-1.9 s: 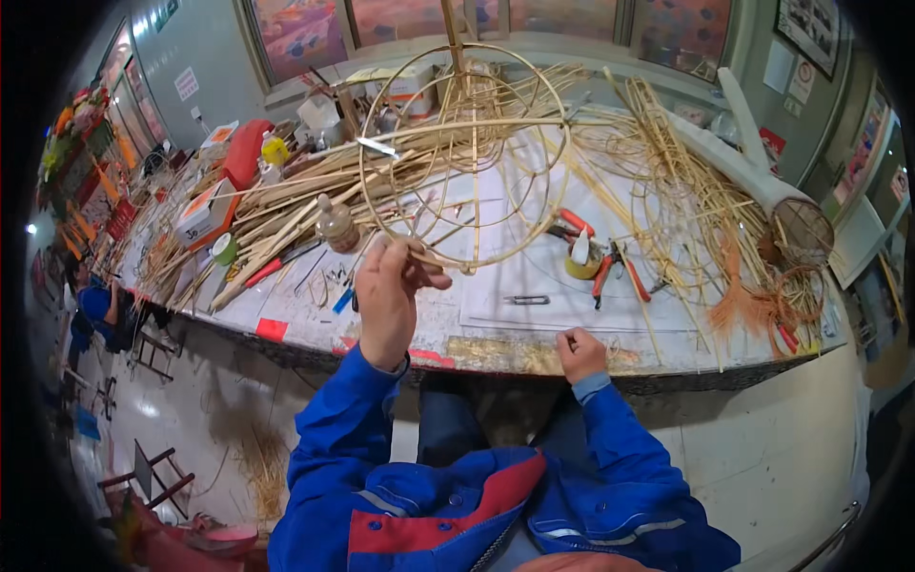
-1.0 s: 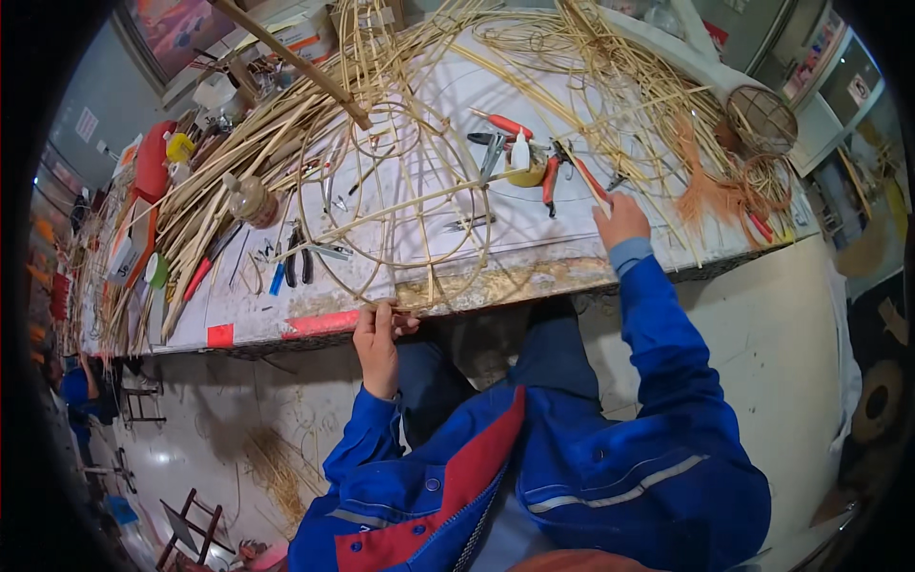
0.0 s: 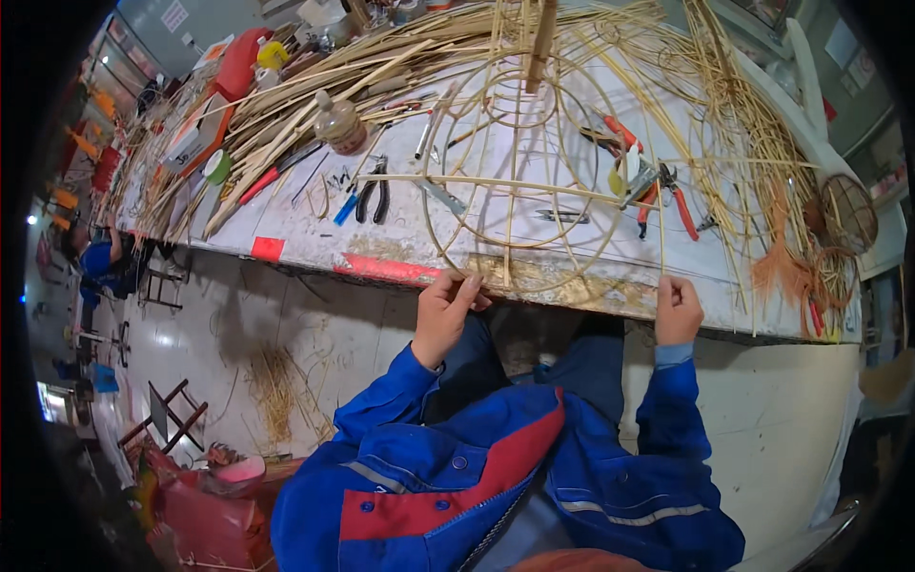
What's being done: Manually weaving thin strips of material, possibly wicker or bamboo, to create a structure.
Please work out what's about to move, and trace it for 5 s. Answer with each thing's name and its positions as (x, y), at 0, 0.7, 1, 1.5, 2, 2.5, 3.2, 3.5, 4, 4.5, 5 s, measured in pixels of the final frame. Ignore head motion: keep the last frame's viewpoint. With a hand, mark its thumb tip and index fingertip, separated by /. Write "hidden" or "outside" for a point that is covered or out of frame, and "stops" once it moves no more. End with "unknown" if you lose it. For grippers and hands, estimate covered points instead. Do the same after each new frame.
bamboo hoop frame: (523, 164) (545, 163) (539, 167) (535, 166) stops
long bamboo strip: (661, 186) (659, 197) (660, 196) (658, 193) (654, 186) (657, 188) (659, 193) (661, 189) (658, 196) (662, 196) (669, 220)
short bamboo strip: hidden hidden hidden hidden hidden (358, 158) (366, 157) (371, 154) (328, 166) (571, 261) (557, 256)
left hand: (471, 278)/(478, 280) (448, 260)/(449, 259) (463, 265)/(455, 257) (489, 283)/(458, 253) (463, 281)/(429, 255) (403, 231)/(389, 220) (364, 179)/(355, 179) (365, 176)/(359, 177) (331, 205)/(330, 199) (534, 300)/(535, 292) (529, 290)/(526, 283)
right hand: (665, 279)/(667, 282) (640, 282)/(642, 285) (641, 281)/(644, 283) (641, 281)/(645, 282) (639, 278)/(641, 281) (644, 281)/(646, 282) (644, 280)/(647, 282) (643, 282)/(646, 285) (643, 282)/(644, 284) (642, 260)/(645, 255) (596, 225)/(598, 216)

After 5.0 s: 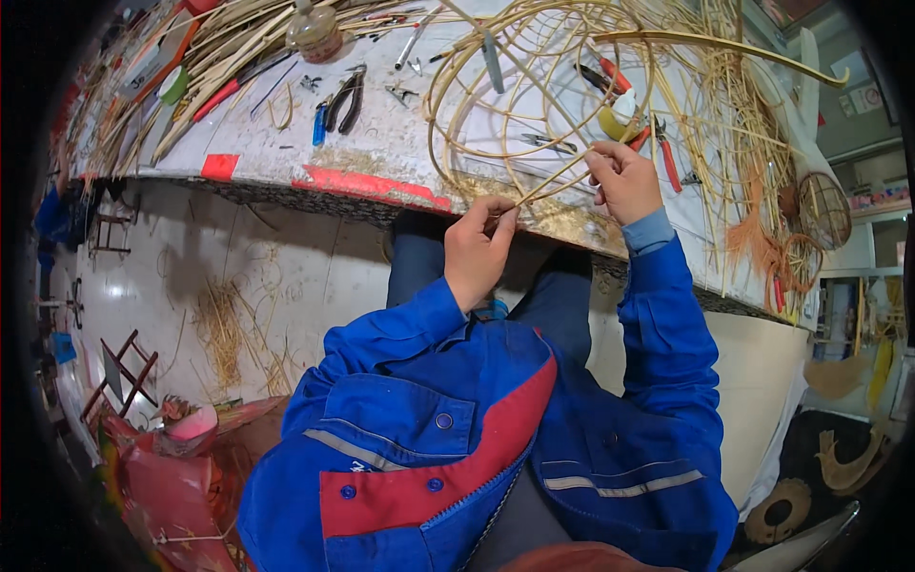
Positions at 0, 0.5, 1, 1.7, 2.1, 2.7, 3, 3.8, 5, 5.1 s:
short bamboo strip: (550, 179) (539, 178) (553, 177) (520, 162) (522, 163) (537, 166) (536, 161) (538, 161) (530, 163) (530, 159)
left hand: (511, 213)/(508, 206) (495, 210)/(487, 208) (497, 202)/(497, 203) (470, 192)/(467, 195) (471, 191)/(468, 197) (486, 198)/(485, 207) (492, 197)/(492, 203) (496, 197)/(496, 201) (482, 198)/(485, 214) (480, 195)/(483, 211)
right hand: (589, 156)/(590, 148) (582, 151)/(585, 142) (579, 144)/(583, 135) (548, 211)/(554, 208) stops

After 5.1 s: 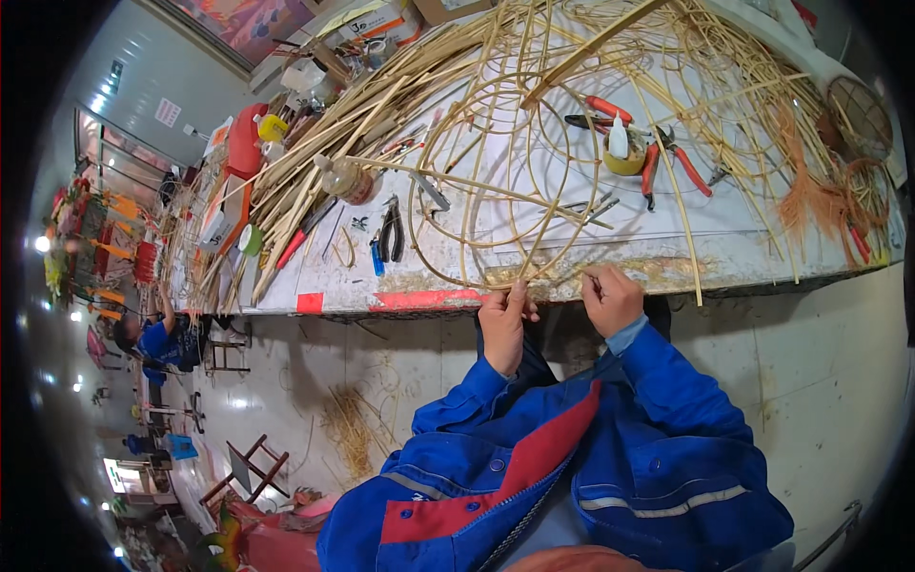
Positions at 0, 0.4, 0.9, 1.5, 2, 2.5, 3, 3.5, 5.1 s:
short bamboo strip: (539, 240) (538, 242) (522, 237) (521, 236) (522, 237) (527, 257) (389, 263) (402, 233) (417, 224)
left hand: (517, 282)/(528, 293) (517, 284)/(525, 295) (506, 282)/(516, 293) (506, 282)/(518, 289) (506, 283)/(515, 290) (505, 299)/(513, 298) (403, 313)/(412, 305) (400, 274)/(398, 272) (414, 252)/(408, 252)
right hand: (588, 279)/(590, 275) (590, 281)/(592, 277) (581, 284)/(583, 276) (578, 283)/(582, 276) (578, 282)/(582, 276) (581, 282)/(584, 277) (600, 275)/(600, 272) (595, 274)/(596, 270) (606, 268)/(609, 258)

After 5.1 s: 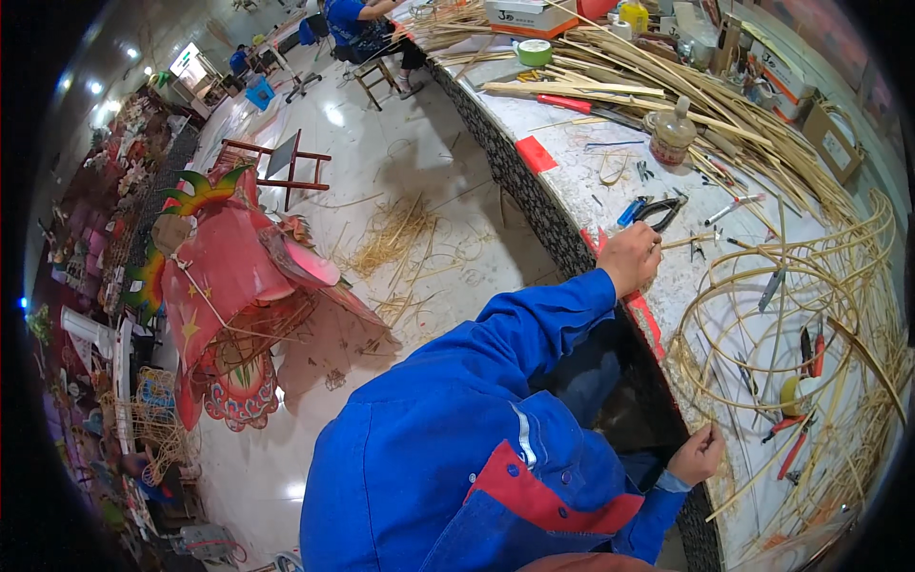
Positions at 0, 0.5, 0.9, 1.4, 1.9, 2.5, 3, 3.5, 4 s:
right hand: (708, 427)/(715, 425) (707, 427)/(713, 424) (708, 426)/(714, 423) (708, 426)/(714, 424) (709, 425)/(715, 424) (710, 425)/(715, 423) (710, 424)/(715, 423) (707, 431)/(712, 429) (706, 447)/(711, 447)

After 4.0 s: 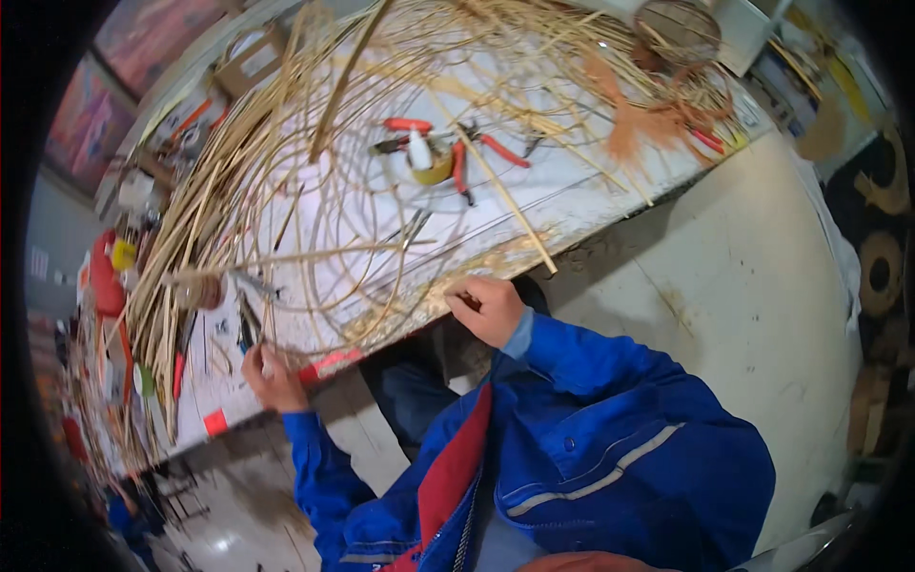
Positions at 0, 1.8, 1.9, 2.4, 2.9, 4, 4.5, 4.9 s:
thin copper-coloured binding strand: hidden hidden hidden hidden (544, 263) (471, 328) (457, 331) (466, 343)
left hand: (264, 354)/(258, 351) (420, 388)/(417, 388) (419, 390)/(417, 390) (418, 393)/(416, 393) (432, 377)/(428, 368) (454, 364)/(456, 364) (453, 367)/(457, 367) (456, 374)/(458, 374)
right hand: (454, 299)/(455, 291) (628, 136)/(635, 140) (614, 132)/(625, 137) (595, 154)/(598, 162) (551, 223)/(550, 232) (497, 320)/(493, 336) (456, 352)/(458, 351) (472, 320)/(471, 322)

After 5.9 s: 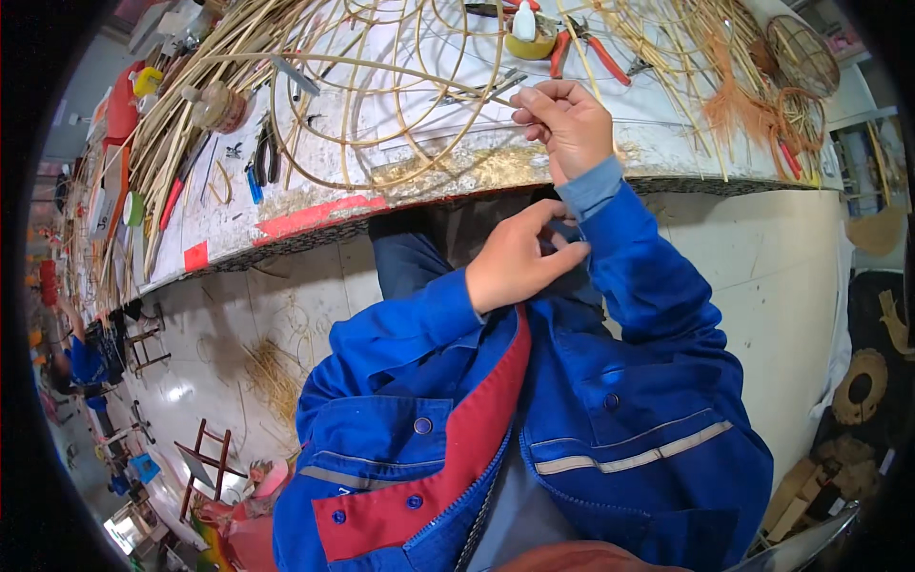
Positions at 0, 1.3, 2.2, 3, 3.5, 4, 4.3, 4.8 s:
thin copper-coloured binding strand: (512, 103) hidden (694, 30) (665, 47) (649, 45) (648, 52) (656, 49) (627, 63)
left hand: (579, 248)/(571, 229) (755, 276)/(764, 264) (676, 266)/(678, 249) (661, 255)/(659, 251) (651, 270)/(651, 271) (644, 285)/(647, 278) (637, 293)/(640, 287) (713, 282)/(691, 272)
right hand: (532, 92)/(535, 92) (631, 92)/(631, 88) (707, 32)/(706, 33) (671, 45)/(675, 47) (651, 49)/(656, 51) (657, 55)/(658, 56) (668, 56)/(660, 57) (620, 70)/(626, 71)

